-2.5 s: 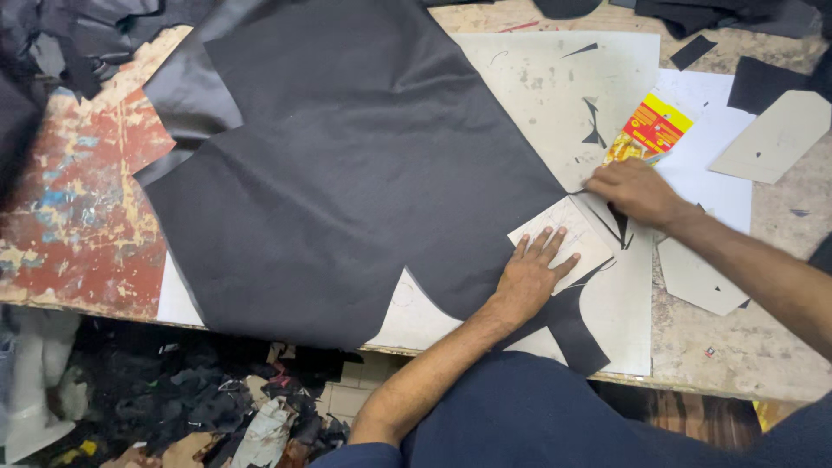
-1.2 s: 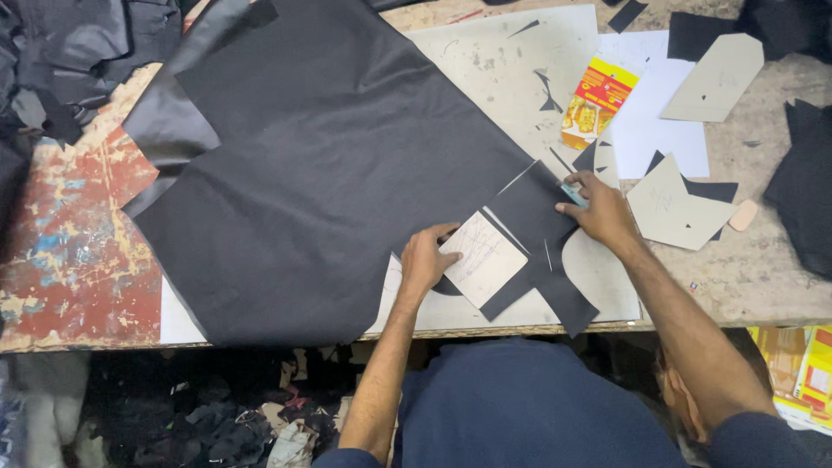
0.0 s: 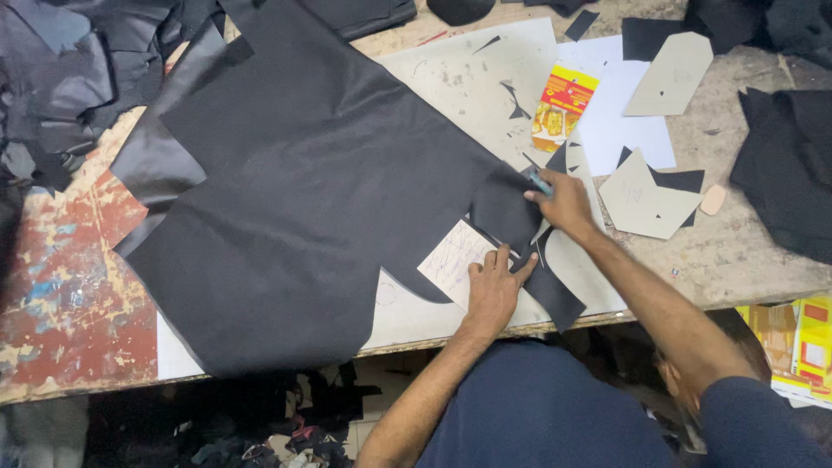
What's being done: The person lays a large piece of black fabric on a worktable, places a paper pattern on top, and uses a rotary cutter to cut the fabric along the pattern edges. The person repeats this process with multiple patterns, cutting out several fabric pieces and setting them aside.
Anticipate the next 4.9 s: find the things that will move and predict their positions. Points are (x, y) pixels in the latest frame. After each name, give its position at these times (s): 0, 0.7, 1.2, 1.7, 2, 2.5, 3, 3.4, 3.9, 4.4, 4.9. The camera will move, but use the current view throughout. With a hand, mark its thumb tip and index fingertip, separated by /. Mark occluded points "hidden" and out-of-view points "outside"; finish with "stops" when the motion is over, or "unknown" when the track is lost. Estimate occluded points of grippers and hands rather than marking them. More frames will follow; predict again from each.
blue cutter knife: (541, 185) (551, 258) (556, 273) (560, 238) (551, 234) (556, 223) (595, 177) (609, 148) (560, 281) (554, 277) (552, 275)
black fabric square: (507, 211) (534, 209) (534, 211) (519, 213) (519, 215) (519, 216) (509, 194) (565, 158) (582, 148) stops
curved black fabric offcut: (551, 289) (538, 288) (525, 290) (532, 280) stops
left hand: (511, 273)/(534, 254) (508, 218)/(494, 190) (523, 221)/(508, 193) (497, 209)/(488, 201) (495, 208)/(488, 204) (494, 210)/(488, 204) (507, 195)/(502, 186) (488, 225)/(456, 179) (477, 306)/(439, 269) (481, 313)/(448, 274) (475, 318)/(449, 276)
right hand: (529, 193)/(540, 175) (551, 266)/(531, 256) (550, 284)/(526, 267) (555, 251)/(539, 246) (544, 247)/(528, 248) (549, 240)/(534, 237) (578, 197)/(577, 157) (582, 160)/(592, 136) (543, 284)/(508, 267) (532, 275)/(510, 258) (530, 276)/(510, 260)

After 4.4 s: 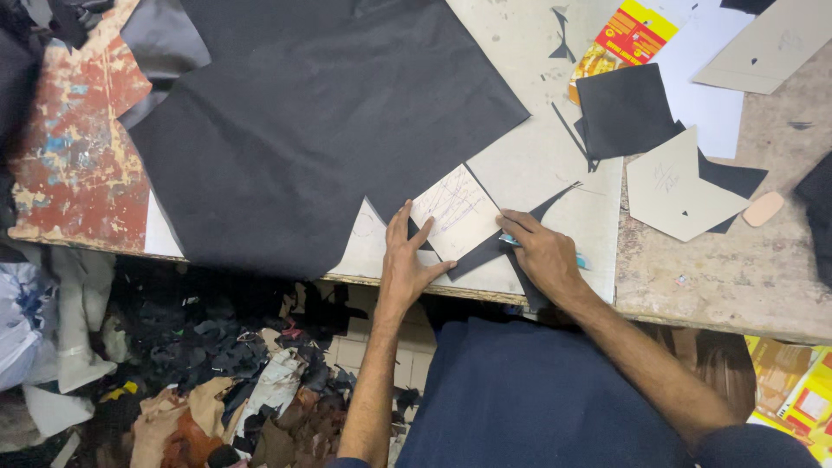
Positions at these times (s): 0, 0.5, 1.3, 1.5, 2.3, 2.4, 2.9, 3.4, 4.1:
blue cutter knife: (543, 251) (543, 249) (543, 249) (542, 249) (526, 321) (511, 326) (451, 269) (447, 244) (508, 307)
left hand: (455, 269)/(432, 220) (448, 273)/(432, 222) (445, 270)/(434, 226) (445, 263)/(438, 227) (453, 234)/(476, 204) (448, 242)/(477, 204) (490, 207)/(495, 188) (465, 196)/(492, 211) (469, 219)/(495, 204)
right hand: (522, 244)/(503, 220) (519, 244)/(501, 222) (512, 243)/(502, 223) (514, 245)/(505, 223) (514, 316)/(526, 301) (499, 323)/(510, 310) (435, 259)/(435, 247) (420, 224)/(415, 207) (481, 297)/(470, 278)

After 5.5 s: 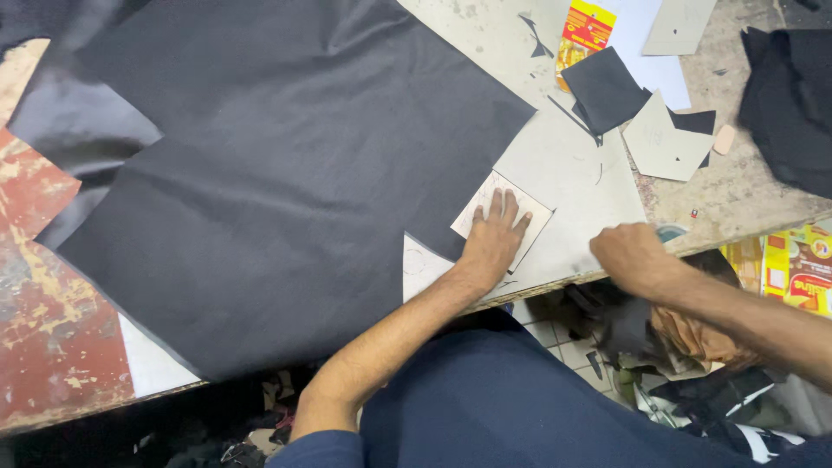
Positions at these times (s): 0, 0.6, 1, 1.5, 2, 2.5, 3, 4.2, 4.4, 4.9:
square paper pattern: (502, 221) (497, 226) (504, 219) (506, 221) (421, 159) (417, 162) (411, 166) (396, 170) (406, 164) (479, 118)
blue cutter knife: (650, 237) (489, 187) (541, 133) (580, 144) stops
black fabric square: (605, 90) (605, 90) (605, 90) (605, 90) (605, 90) (592, 98) (601, 108) (786, 100) (812, 85) hidden
black fabric square: hidden hidden hidden hidden (487, 231) (591, 91) (599, 105) (787, 97) (813, 82) hidden
left hand: (507, 238)/(527, 208) (513, 256)/(512, 232) (501, 249)/(504, 219) (495, 251)/(470, 196) (404, 173)/(383, 163) (405, 175)/(383, 166) (401, 178)/(378, 170) (384, 181)/(369, 175) (394, 174)/(379, 166) (458, 118)/(446, 102)
right hand: (613, 251)/(610, 251) (473, 218)/(458, 215) (520, 162)/(506, 160) (539, 195)/(541, 175) (508, 218)/(511, 199) (607, 85)/(625, 62) (621, 103)/(609, 83) (781, 126)/(805, 107) (787, 114)/(824, 83) (563, 131)/(550, 117)

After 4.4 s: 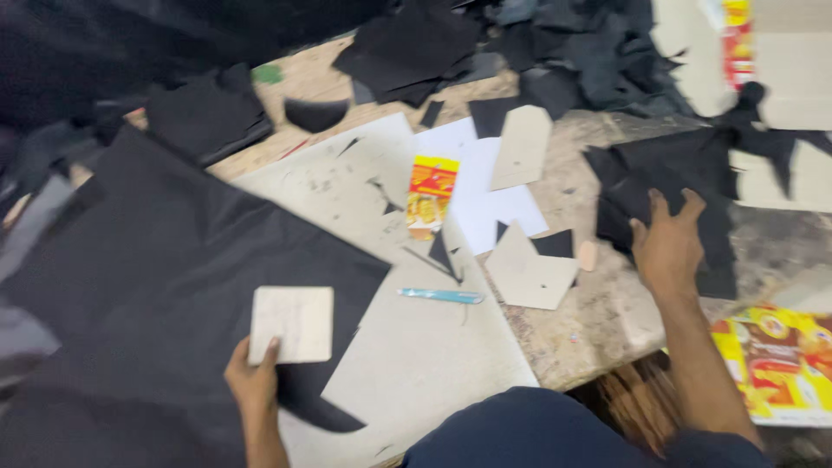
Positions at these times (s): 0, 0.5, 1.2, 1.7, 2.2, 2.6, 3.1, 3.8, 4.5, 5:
square paper pattern: (291, 325) (350, 273) stops
left hand: (276, 340)/(264, 333) (327, 279)/(317, 265) (329, 285)/(307, 266) (332, 283)/(326, 264) (367, 310)/(361, 256) (364, 298)/(363, 253) (370, 311)/(343, 272) (372, 312)/(340, 280) (353, 302)/(348, 258) (347, 304)/(345, 258)
right hand: (634, 225)/(653, 195) (417, 279)/(399, 271) (385, 281)/(380, 272) (389, 276)/(385, 267) (388, 275)/(383, 267) (387, 276)/(383, 267) (388, 275)/(384, 266) (394, 276)/(379, 267) (391, 273)/(378, 268) (383, 282)/(374, 268)

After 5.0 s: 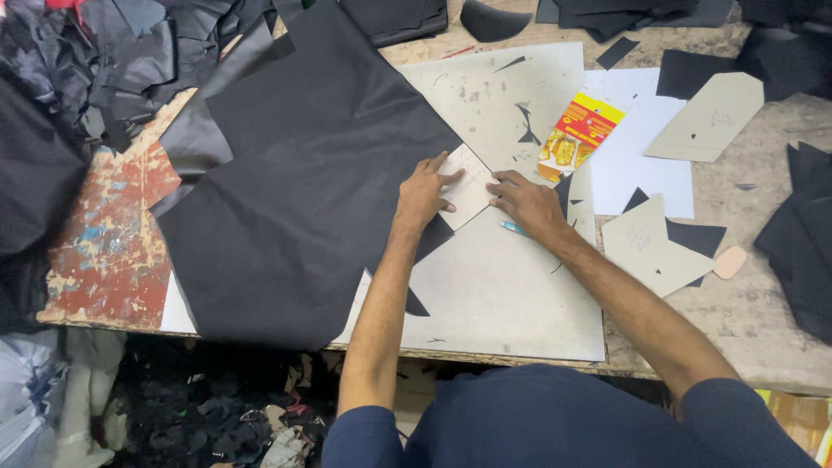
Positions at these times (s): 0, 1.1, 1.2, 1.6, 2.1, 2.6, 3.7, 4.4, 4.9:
left hand: (450, 213)/(465, 170) (445, 206)/(456, 168) (445, 207)/(456, 170) (442, 188)/(456, 162) (461, 206)/(440, 153) (467, 205)/(475, 193) (457, 234)/(438, 191) (452, 234)/(442, 193) (444, 223)/(462, 169)
right hand: (492, 205)/(489, 189) (492, 204)/(479, 182) (494, 206)/(481, 184) (484, 217)/(481, 182) (473, 221)/(481, 180) (501, 176)/(498, 161) (515, 189)/(509, 180) (491, 205)/(496, 194) (485, 193)/(464, 154)

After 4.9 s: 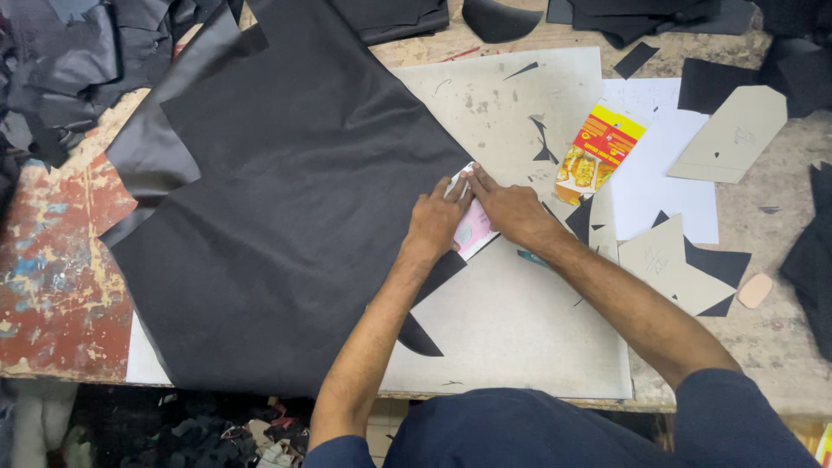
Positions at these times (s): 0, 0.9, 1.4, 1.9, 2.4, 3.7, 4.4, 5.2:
square paper pattern: (471, 212) (472, 208) (471, 207) (473, 209) (473, 210) (484, 201) (480, 209) (471, 215)
blue cutter knife: (536, 257) (553, 287) (548, 215) (497, 173) (496, 170) (448, 216) (532, 244) (470, 175)
left hand: (450, 246)/(470, 188) (464, 213)/(499, 198) (470, 215)/(508, 203) (452, 241)/(504, 209) (459, 235)/(502, 207) (489, 190)/(483, 149) (483, 199)/(492, 186) (482, 245)/(469, 208)
right hand: (496, 214)/(473, 171) (571, 300)/(559, 281) (544, 223)/(547, 204) (487, 174)/(485, 162) (490, 176)/(486, 167) (431, 221)/(432, 207) (525, 256)/(520, 238) (458, 191)/(446, 187)

